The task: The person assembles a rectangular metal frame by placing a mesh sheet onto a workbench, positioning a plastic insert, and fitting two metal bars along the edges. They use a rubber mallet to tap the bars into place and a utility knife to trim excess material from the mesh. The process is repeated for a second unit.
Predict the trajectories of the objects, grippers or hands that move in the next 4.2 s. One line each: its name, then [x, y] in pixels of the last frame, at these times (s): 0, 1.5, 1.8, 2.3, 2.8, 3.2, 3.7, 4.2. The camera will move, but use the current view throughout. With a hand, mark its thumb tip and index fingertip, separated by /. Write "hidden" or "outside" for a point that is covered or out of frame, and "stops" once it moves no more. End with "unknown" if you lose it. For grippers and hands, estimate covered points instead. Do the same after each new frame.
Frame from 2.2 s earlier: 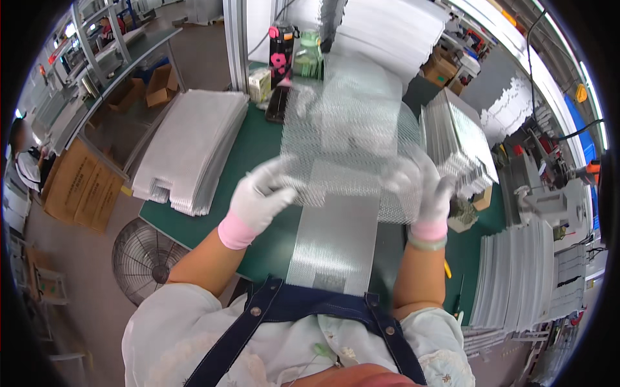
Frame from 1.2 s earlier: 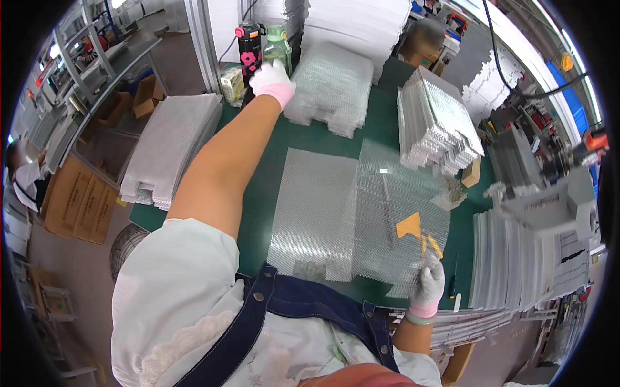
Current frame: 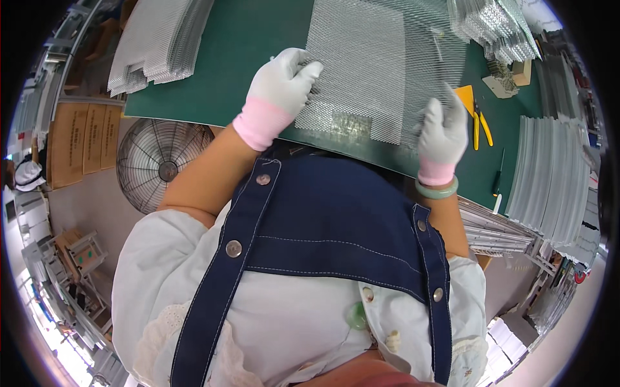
notched metal mesh sheet: [380, 68] [358, 65] [355, 64] [355, 64] [355, 64] [355, 64] hidden hidden
notched metal mesh sheet: hidden hidden hidden outside hidden [402, 22] [366, 57] [354, 66]
left hand: [322, 65]/[314, 63] [313, 85]/[318, 57] [319, 101]/[314, 60] [320, 105]/[316, 64] [324, 96]/[312, 64] [395, 18]/outside [332, 84]/[295, 54] [331, 92]/[299, 77]
right hand: [430, 101]/[439, 88] [386, 100]/[397, 75] [382, 112]/[393, 80] outside unknown

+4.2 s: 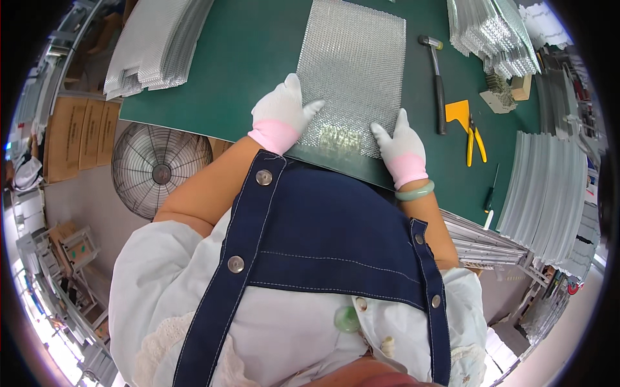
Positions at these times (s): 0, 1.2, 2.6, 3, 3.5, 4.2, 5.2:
stack of plastic inserts: hidden [495, 89] [488, 141] [493, 137] [499, 134] stops
yellow-handled cutters: [475, 140] [475, 140] [475, 140] [475, 140] [475, 140] [457, 159] [507, 196]
dark green screwdriver: [490, 192] [490, 192] [490, 192] [489, 195] [516, 196] [516, 196] hidden
left hand: [323, 104]/[292, 87] [316, 158]/[310, 131] [308, 154]/[308, 132] [303, 145]/[308, 131] [302, 139]/[309, 127] [304, 139]/[308, 129] [309, 158]/[311, 151]
right hand: [374, 125]/[406, 111] [491, 100]/[507, 89] [485, 167]/[506, 126] [478, 205]/[486, 200] [490, 152]/[495, 150] [459, 153]/[472, 145] [500, 156]/[507, 157]

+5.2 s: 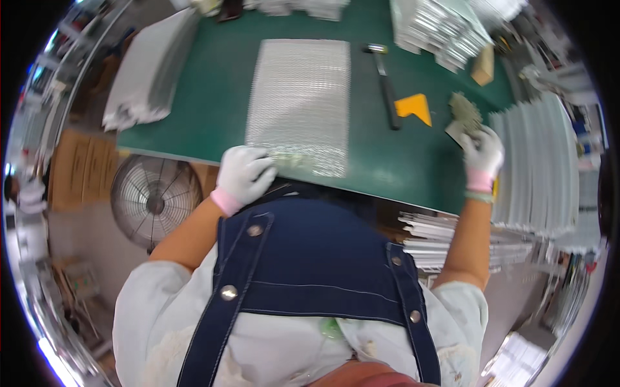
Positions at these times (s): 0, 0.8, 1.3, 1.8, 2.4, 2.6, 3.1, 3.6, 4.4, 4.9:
notched metal mesh sheet: [301, 104] [305, 113] [306, 116] [303, 117] [324, 120] stops
grey-green plastic insert: [457, 134] [298, 181] [297, 180] [293, 183] [301, 178] [302, 177] [311, 175] [314, 184] [313, 196] [313, 189]
left hand: [269, 172]/[270, 165] [269, 164]/[275, 169] [269, 164]/[276, 171] [276, 180]/[279, 190] [273, 162]/[282, 141] [310, 150]/[327, 126] [312, 154]/[329, 128] [314, 163]/[328, 140] [320, 172]/[331, 150] [313, 169]/[330, 149]
right hand: [468, 136]/[475, 134] [311, 188]/[312, 182] [310, 187]/[309, 180] [330, 178]/[320, 176] [305, 192]/[299, 202] [300, 180]/[289, 192] [319, 175]/[307, 176] [319, 185]/[315, 185] [320, 192]/[310, 192] [312, 192]/[304, 189]

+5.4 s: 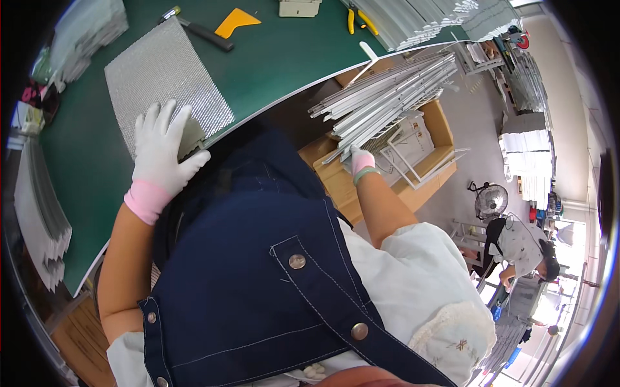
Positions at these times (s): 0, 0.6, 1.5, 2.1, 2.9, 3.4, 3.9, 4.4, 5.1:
notched metal mesh sheet: [165, 87] [165, 87] [165, 87] [165, 87] [165, 87] [165, 87] [165, 87] [156, 143] [156, 148]
grey-green plastic insert: [192, 135] [192, 135] [192, 135] [192, 135] [192, 135] [192, 135] [192, 135] [188, 192] [186, 191]
bendable metal frame bar: [373, 134] [256, 95] [173, 148] [189, 194] [210, 212] [210, 210] [204, 214] stops
left hand: [194, 151]/[185, 108] [125, 124]/[193, 111] [117, 193]/[88, 167] [130, 219]/[101, 191] [159, 216]/[162, 228] [165, 218]/[168, 223] [161, 224]/[167, 221] [155, 228]/[161, 218] [157, 227]/[161, 217]
right hand: [351, 147]/[354, 152] [360, 85]/[336, 87] [413, 68]/[409, 58] [235, 139]/[246, 76] [219, 142]/[221, 114] [226, 152]/[232, 138] [228, 162]/[232, 155] [226, 157]/[232, 147] [229, 167]/[236, 168]

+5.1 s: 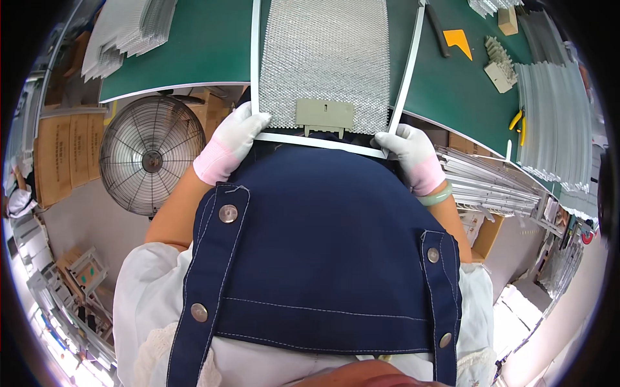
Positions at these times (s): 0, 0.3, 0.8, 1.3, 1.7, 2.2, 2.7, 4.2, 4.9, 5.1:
notched metal mesh sheet: [325, 56] [328, 56] [329, 59] [334, 54] [344, 59] [345, 64] [351, 73] [352, 60] [343, 58] [365, 41]
grey-green plastic insert: [325, 114] [329, 114] [326, 119] [330, 103] [335, 108] [326, 111] [334, 120] [337, 128] [336, 139] [342, 143]
bendable metal frame bar: [321, 144] [324, 144] [323, 147] [329, 132] [332, 129] [325, 131] [329, 141] [329, 146] [332, 161] [334, 163]
left hand: [266, 115]/[271, 110] [271, 113]/[276, 110] [268, 117]/[273, 112] [278, 93]/[280, 92] [286, 90]/[289, 88] [285, 85]/[289, 89] [294, 95]/[299, 98] [321, 14]/[313, 16] [297, 27]/[305, 28] [308, 23]/[309, 14]
right hand: [377, 135]/[378, 139] [381, 136]/[381, 138] [379, 137]/[374, 133] [383, 115]/[374, 111] [388, 109]/[379, 105] [370, 119]/[358, 116] [397, 119]/[388, 112] [395, 128]/[386, 108] [416, 84]/[401, 86] [430, 87]/[412, 87]

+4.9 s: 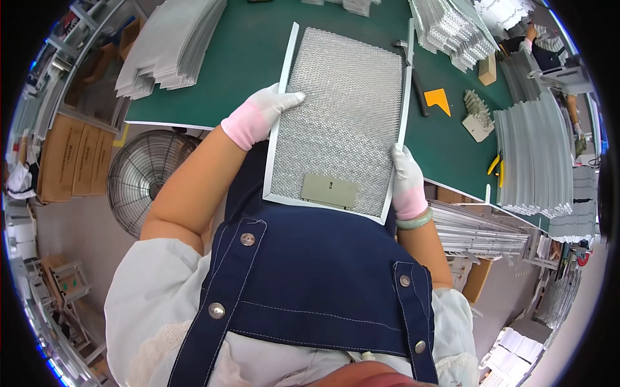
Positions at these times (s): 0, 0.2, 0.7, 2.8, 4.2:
notched metal mesh sheet: [339, 121] [357, 106] [381, 78] [359, 167] [396, 60]
grey-green plastic insert: [328, 190] [334, 192] [334, 182] [446, 209] [408, 178]
bendable metal frame bar: [325, 208] [326, 209] [323, 196] [449, 225] [405, 191]
left hand: [305, 94]/[311, 94] [314, 92]/[315, 82] [333, 58]/[326, 57] [405, 125]/[392, 107] [334, 105]/[295, 58]
right hand: [397, 143]/[385, 146] [407, 144]/[394, 146] [418, 154]/[418, 132] [431, 130]/[435, 131] [489, 93]/[475, 101]

